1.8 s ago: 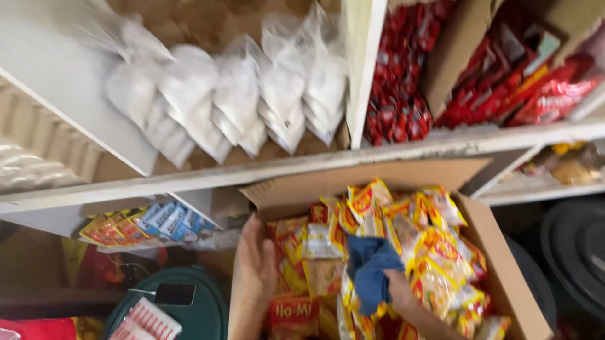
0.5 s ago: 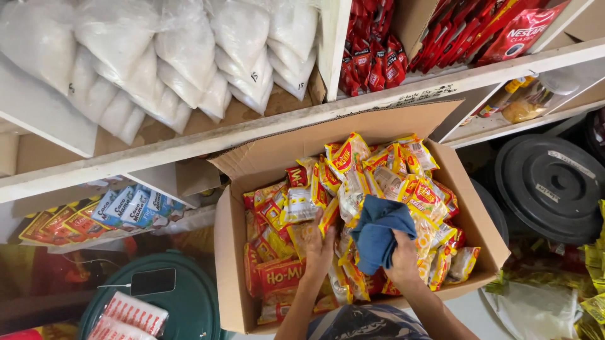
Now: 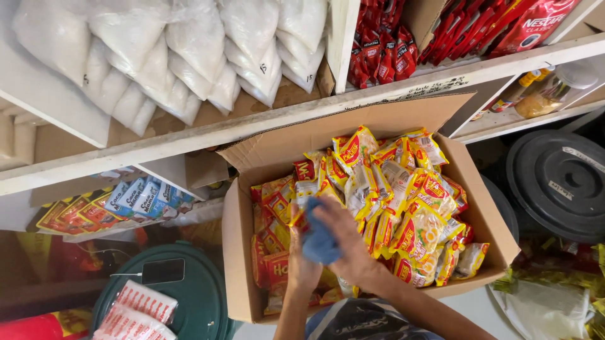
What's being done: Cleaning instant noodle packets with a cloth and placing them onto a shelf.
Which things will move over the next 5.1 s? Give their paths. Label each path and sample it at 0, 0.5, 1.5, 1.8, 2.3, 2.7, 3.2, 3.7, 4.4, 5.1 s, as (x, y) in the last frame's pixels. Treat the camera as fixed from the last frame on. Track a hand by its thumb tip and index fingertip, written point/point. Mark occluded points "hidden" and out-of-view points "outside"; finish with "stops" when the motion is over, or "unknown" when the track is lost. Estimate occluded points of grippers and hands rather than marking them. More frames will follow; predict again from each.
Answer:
blue cloth: (320, 236) (325, 209) (351, 209) (361, 204) (304, 226) (303, 230) (340, 218) (323, 242) (294, 207) (330, 212)
yellow Payless instant mami noodle packet: (301, 225) (310, 241) (312, 218) (307, 219) (296, 218) (301, 214) (301, 224) (292, 212) (295, 231) (283, 219)
left hand: (294, 226)/(295, 204) (292, 239)/(299, 213) (297, 236)/(307, 220) (270, 233)/(292, 214) (300, 236)/(308, 213) (280, 227)/(304, 210) (259, 213)/(280, 192) (265, 226)/(289, 207) (268, 221)/(295, 204) (268, 220)/(279, 202)
right hand: (320, 244)/(320, 208) (325, 221)/(320, 184) (347, 207)/(347, 195) (359, 208)/(374, 175) (314, 245)/(290, 207) (303, 240)/(295, 209) (327, 229)/(321, 202) (316, 253)/(309, 217) (296, 224)/(292, 189) (329, 215)/(324, 193)

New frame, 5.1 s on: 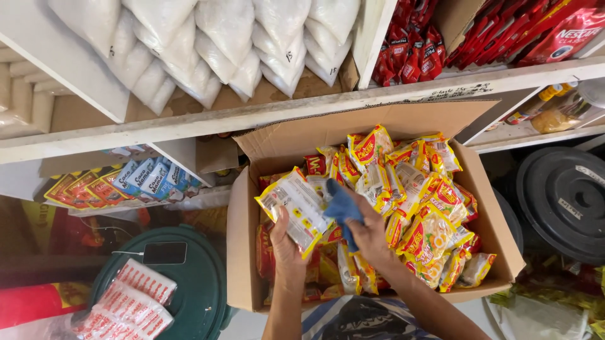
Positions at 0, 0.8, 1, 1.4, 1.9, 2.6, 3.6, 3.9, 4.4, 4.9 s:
blue cloth: (343, 209) (323, 203) (342, 198) (306, 205) (347, 201) (301, 241) (293, 233) (306, 247) (334, 243) (317, 248)
yellow Payless instant mami noodle packet: (296, 212) (306, 225) (304, 219) (299, 219) (293, 210) (300, 212) (293, 217) (295, 219) (300, 216) (294, 216)
left hand: (279, 211)/(291, 195) (286, 228)/(300, 212) (276, 227)/(290, 208) (275, 217)/(298, 204) (261, 205)/(281, 186) (272, 211)/(303, 198) (280, 210)/(299, 202) (276, 208)/(299, 200) (273, 201)/(294, 190) (268, 204)/(293, 194)
right hand: (342, 212)/(340, 189) (312, 200)/(306, 186) (336, 184)/(340, 203) (306, 222)/(294, 194) (343, 211)/(349, 192) (307, 265)/(298, 223) (296, 246)/(277, 224) (322, 275)/(290, 250) (355, 273)/(322, 245) (333, 266)/(304, 250)

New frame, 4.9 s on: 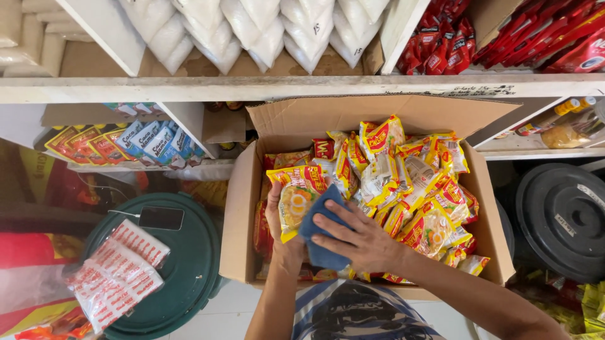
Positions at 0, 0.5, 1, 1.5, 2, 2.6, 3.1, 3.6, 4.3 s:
blue cloth: (326, 229) (348, 197) (310, 191) (312, 232) (337, 206) (310, 190) (305, 232) (310, 184) (326, 192)
yellow Payless instant mami noodle packet: (298, 199) (300, 197) (308, 217) (297, 191) (298, 197) (307, 215) (303, 190) (316, 215) (303, 203)
left hand: (273, 185)/(299, 178) (267, 191)/(294, 179) (280, 201)/(314, 195) (266, 199)/(311, 193) (265, 201)/(297, 184) (278, 197)/(313, 188) (280, 197)/(312, 190) (283, 198)/(315, 189) (289, 201)/(305, 191)
right hand: (341, 249)/(312, 230) (345, 214)/(344, 182) (309, 201)/(299, 170) (319, 251)/(295, 234) (340, 219)/(341, 186) (309, 208)/(303, 174) (302, 256)/(290, 223) (305, 188)/(306, 159) (324, 198)/(329, 165)

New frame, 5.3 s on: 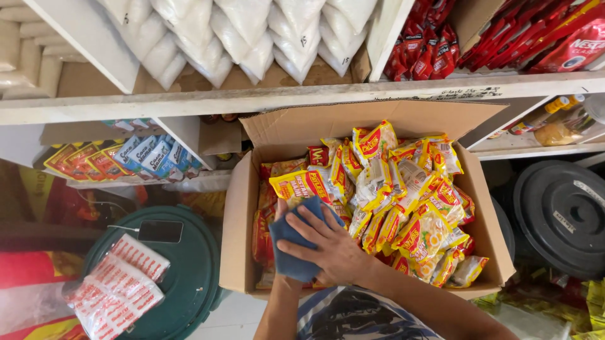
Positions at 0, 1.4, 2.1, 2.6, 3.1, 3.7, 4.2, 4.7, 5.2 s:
blue cloth: (301, 241) (309, 209) (303, 237) (309, 196) (293, 227) (321, 215) (318, 199) (324, 241) (312, 233)
yellow Payless instant mami noodle packet: (301, 197) (313, 231) (315, 201) (300, 215) (309, 201) (295, 210) (315, 227) (300, 215) (308, 214)
left hand: (276, 201)/(320, 204) (282, 212)/(312, 205) (314, 248)/(293, 207) (271, 206)/(298, 193) (289, 236)/(276, 215) (287, 213)/(292, 198) (295, 215)/(312, 202) (272, 209)/(298, 202) (286, 207)/(319, 201)
right hand: (303, 270)/(280, 240) (318, 228)/(296, 190) (305, 257)/(284, 228) (314, 207)/(300, 174) (290, 246)/(275, 215) (323, 212)/(319, 187) (317, 203)/(315, 176) (339, 265)/(311, 252) (321, 240)/(300, 213)

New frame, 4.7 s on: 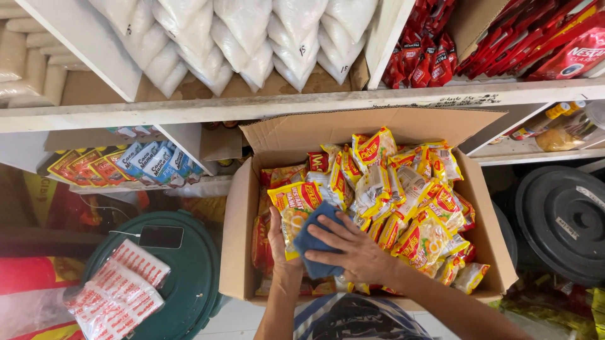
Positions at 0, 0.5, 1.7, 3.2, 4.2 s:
blue cloth: (321, 242) (310, 233) (316, 242) (346, 190) (300, 214)
left hand: (271, 209)/(296, 203) (284, 208)/(318, 202) (277, 215)/(301, 207) (277, 234)/(294, 210) (259, 213)/(289, 196)
right hand: (336, 265)/(308, 252) (319, 241)/(298, 213) (327, 264)/(302, 239) (337, 187)/(340, 167) (295, 242)/(280, 207)

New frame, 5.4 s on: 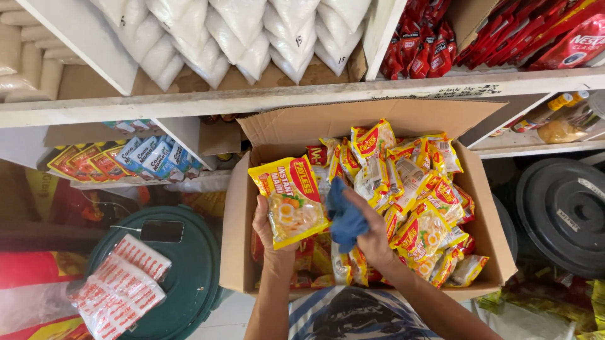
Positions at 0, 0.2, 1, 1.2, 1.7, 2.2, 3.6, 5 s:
blue cloth: (346, 216) (348, 206) (350, 197) (361, 167) (322, 208) (355, 191) (333, 176) (354, 193)
yellow Payless instant mami noodle packet: (289, 200) (305, 193) (307, 192) (313, 190) (293, 179) (303, 183) (311, 197) (311, 185)
left hand: (258, 200)/(277, 181) (279, 194)/(290, 179) (313, 208)/(304, 188) (318, 206)/(306, 184) (284, 189)/(296, 179) (302, 199)/(291, 178) (306, 200)/(299, 179) (337, 214)/(315, 186)
right hand: (342, 234)/(333, 205) (346, 206)/(348, 180) (345, 190)/(345, 176) (361, 170)/(361, 153) (319, 242)/(301, 217) (352, 192)/(351, 171) (323, 187)/(321, 163) (344, 189)/(351, 163)

